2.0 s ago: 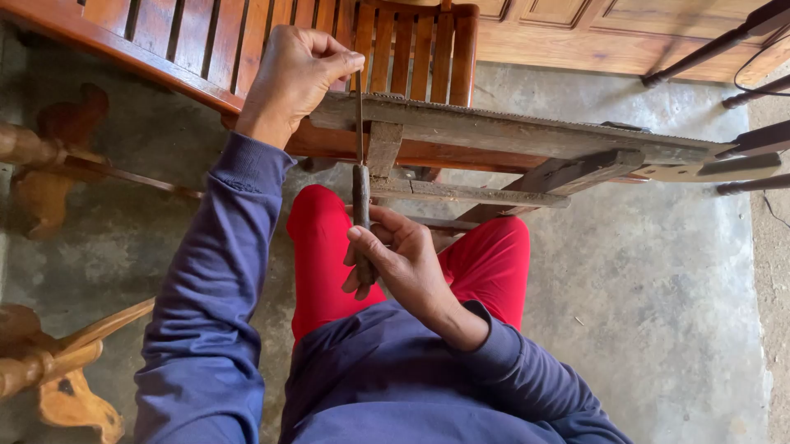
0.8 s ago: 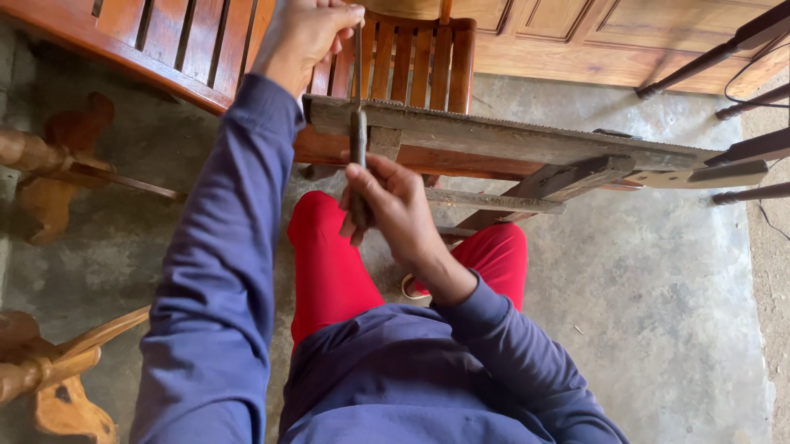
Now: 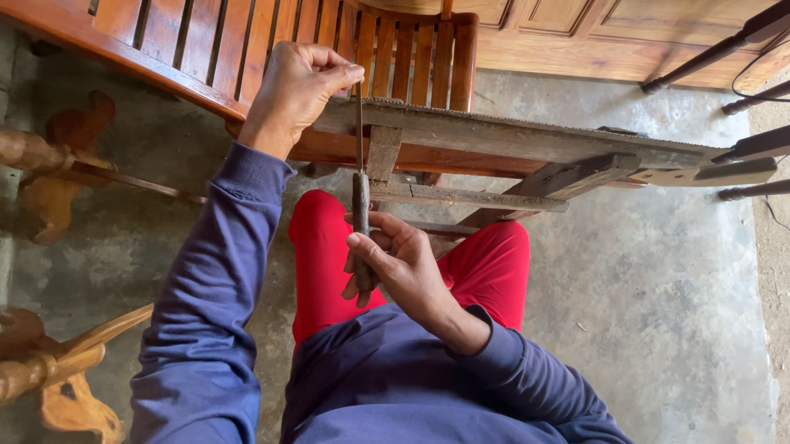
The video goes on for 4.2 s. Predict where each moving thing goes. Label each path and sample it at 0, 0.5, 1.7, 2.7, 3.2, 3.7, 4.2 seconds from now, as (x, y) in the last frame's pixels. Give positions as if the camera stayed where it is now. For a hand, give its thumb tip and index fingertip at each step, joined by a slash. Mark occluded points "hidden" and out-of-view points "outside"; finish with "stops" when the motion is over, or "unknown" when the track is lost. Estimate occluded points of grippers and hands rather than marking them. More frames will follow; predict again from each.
metal file with wooden handle: (360, 183) (364, 150) (361, 195) (366, 183) (364, 174) (362, 126) (412, 161)
left hand: (360, 71)/(358, 72) (367, 43)/(364, 48) (356, 86)/(351, 84) (364, 75)/(356, 79) (369, 66)/(362, 68) (352, 16)/(346, 16) (415, 40)/(410, 46)
right hand: (355, 237)/(344, 221) (358, 196)/(346, 192) (365, 253)/(353, 243) (369, 238)/(354, 224) (368, 226)/(352, 213) (378, 175)/(359, 167) (411, 217)/(392, 205)

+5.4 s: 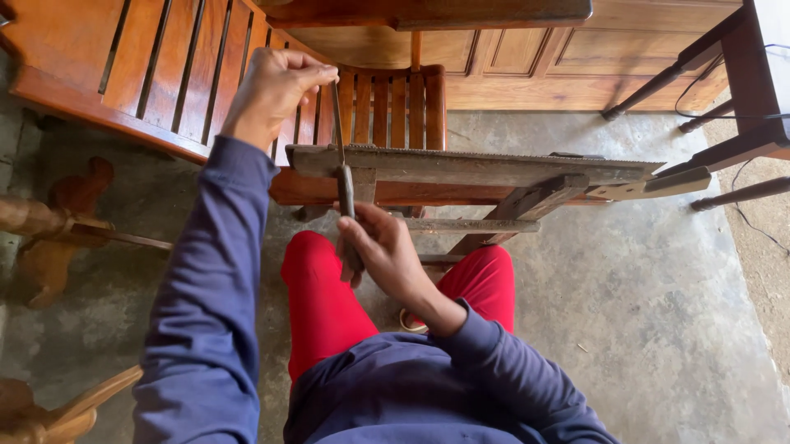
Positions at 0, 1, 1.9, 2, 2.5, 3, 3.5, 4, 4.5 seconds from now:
metal file with wooden handle: (344, 174) (355, 220) (355, 221) (356, 220) (358, 220) (359, 218) (356, 201) (354, 192) (349, 177)
left hand: (331, 74)/(330, 76) (345, 123)/(342, 123) (345, 125)/(342, 126) (345, 125)/(342, 125) (345, 124)/(341, 126) (343, 127)/(341, 128) (339, 106)/(340, 112) (339, 103)/(335, 108) (339, 89)/(336, 92)
right hand: (346, 219)/(336, 213) (357, 265)/(341, 251) (360, 266)/(344, 255) (360, 266)/(345, 254) (363, 265)/(348, 252) (368, 262)/(352, 251) (361, 243)/(347, 239) (361, 233)/(345, 229) (352, 215)/(339, 213)

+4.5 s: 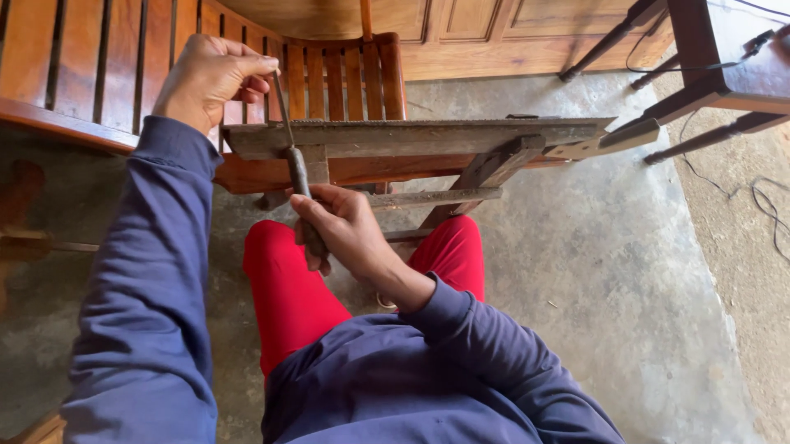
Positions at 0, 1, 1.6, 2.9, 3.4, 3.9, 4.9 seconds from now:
metal file with wooden handle: (295, 158) (306, 202) (306, 202) (306, 182) (305, 171) (315, 203) (298, 165)
left hand: (272, 62)/(270, 66) (275, 99)/(276, 102) (273, 99)/(275, 102) (282, 80)/(279, 86) (274, 66)/(272, 70) (289, 102)/(284, 104) (266, 57)/(268, 58)
right hand: (299, 197)/(287, 197) (318, 253)/(304, 244) (317, 252)/(304, 241) (316, 225)/(300, 220) (317, 220)/(301, 212) (327, 249)/(307, 235) (301, 218)/(296, 203)

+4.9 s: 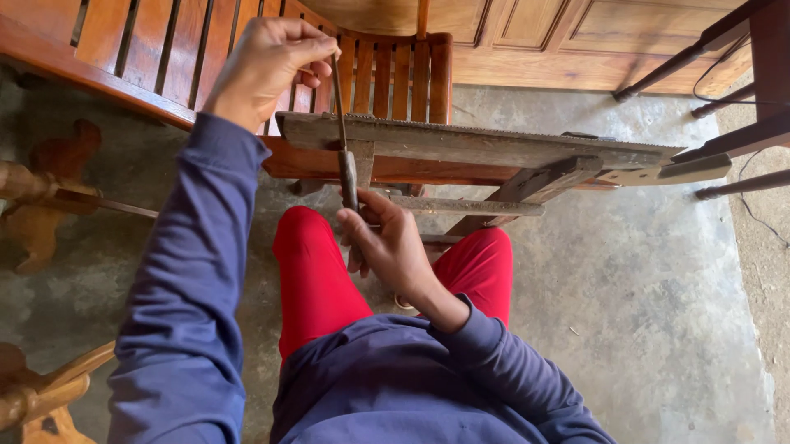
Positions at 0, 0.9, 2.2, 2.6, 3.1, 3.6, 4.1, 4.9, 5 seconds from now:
metal file with wooden handle: (347, 159) (359, 199) (357, 190) (361, 198) (359, 176) (355, 179) (362, 204) stops
left hand: (331, 47)/(333, 49) (349, 93)/(344, 95) (345, 80)/(342, 84) (352, 94)/(347, 95) (349, 77)/(344, 81) (343, 70)/(341, 72) (353, 100)/(347, 103) stops
right hand: (344, 214)/(339, 197) (367, 248)/(348, 230) (359, 244)/(348, 225) (362, 249)/(348, 230) (360, 224)/(344, 216) (356, 234)/(344, 217) (365, 257)/(350, 238) stops

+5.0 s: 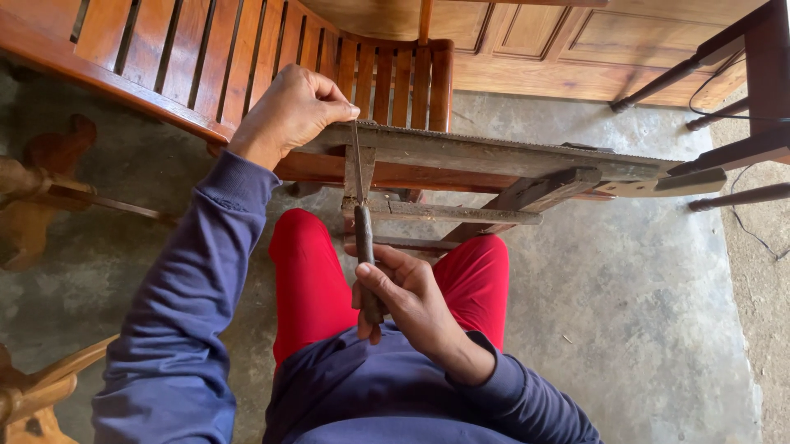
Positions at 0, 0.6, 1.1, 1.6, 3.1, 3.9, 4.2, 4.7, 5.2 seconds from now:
metal file with wooden handle: (363, 215) (359, 165) (362, 210) (362, 199) (364, 207) (364, 203) (366, 211) (366, 197) (361, 174)
left hand: (356, 111)/(348, 117) (348, 59)/(346, 66) (356, 105)/(350, 108) (356, 99)/(349, 106) (359, 104)/(353, 108) (354, 97)/(349, 100) (360, 106)/(354, 107) (359, 96)/(355, 100) (347, 63)/(345, 65)
right hand: (366, 265)/(346, 250) (364, 213)/(346, 202) (366, 262)/(345, 245) (366, 247)/(346, 236) (366, 258)/(351, 239) (368, 254)/(350, 237) (372, 259)/(351, 245) (368, 244)/(347, 236) (366, 224)/(348, 214)

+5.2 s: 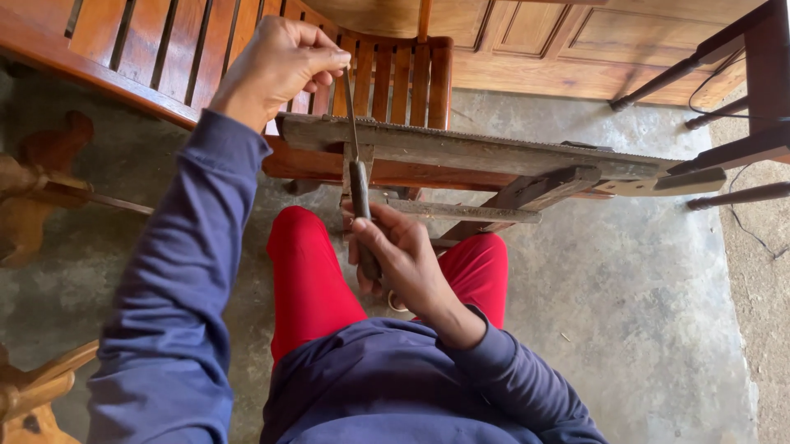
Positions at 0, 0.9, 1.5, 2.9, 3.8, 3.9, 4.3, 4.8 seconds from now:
metal file with wooden handle: (358, 170) (368, 202) (357, 177) (361, 151) (362, 203) (362, 201) (367, 212) (358, 151)
left hand: (345, 58)/(342, 60) (357, 98)/(351, 101) (341, 69)/(338, 72) (350, 47)/(343, 53) (350, 91)/(346, 95) (350, 90)/(346, 95) (359, 104)/(354, 109) (353, 44)/(347, 50)
right hand: (363, 221)/(345, 211) (374, 249)/(353, 239) (363, 226)/(344, 216) (366, 195)/(346, 188) (370, 253)/(350, 233) (370, 252)/(350, 231) (372, 258)/(351, 241) (362, 196)/(344, 184)

